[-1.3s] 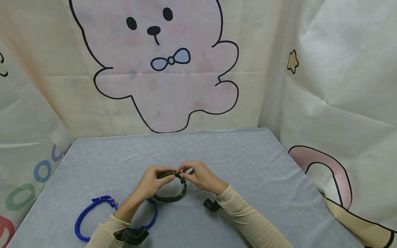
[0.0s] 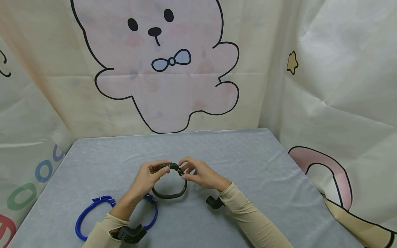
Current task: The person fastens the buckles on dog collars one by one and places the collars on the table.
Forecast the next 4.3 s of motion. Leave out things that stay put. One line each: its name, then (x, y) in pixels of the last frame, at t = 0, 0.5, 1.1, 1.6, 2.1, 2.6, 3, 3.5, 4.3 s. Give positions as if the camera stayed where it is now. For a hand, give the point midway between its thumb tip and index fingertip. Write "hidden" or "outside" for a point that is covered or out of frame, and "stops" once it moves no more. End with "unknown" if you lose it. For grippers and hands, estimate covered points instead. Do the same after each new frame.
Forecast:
dark green dog collar: (169, 181) (172, 180) (174, 182) (175, 186) (176, 195) (176, 203) (176, 207) (176, 208) (176, 210)
left hand: (173, 166) (170, 166) (168, 170) (169, 174) (171, 182) (170, 193) (170, 196) (169, 198) (169, 200)
right hand: (182, 173) (184, 170) (185, 170) (185, 174) (186, 183) (186, 192) (187, 195) stops

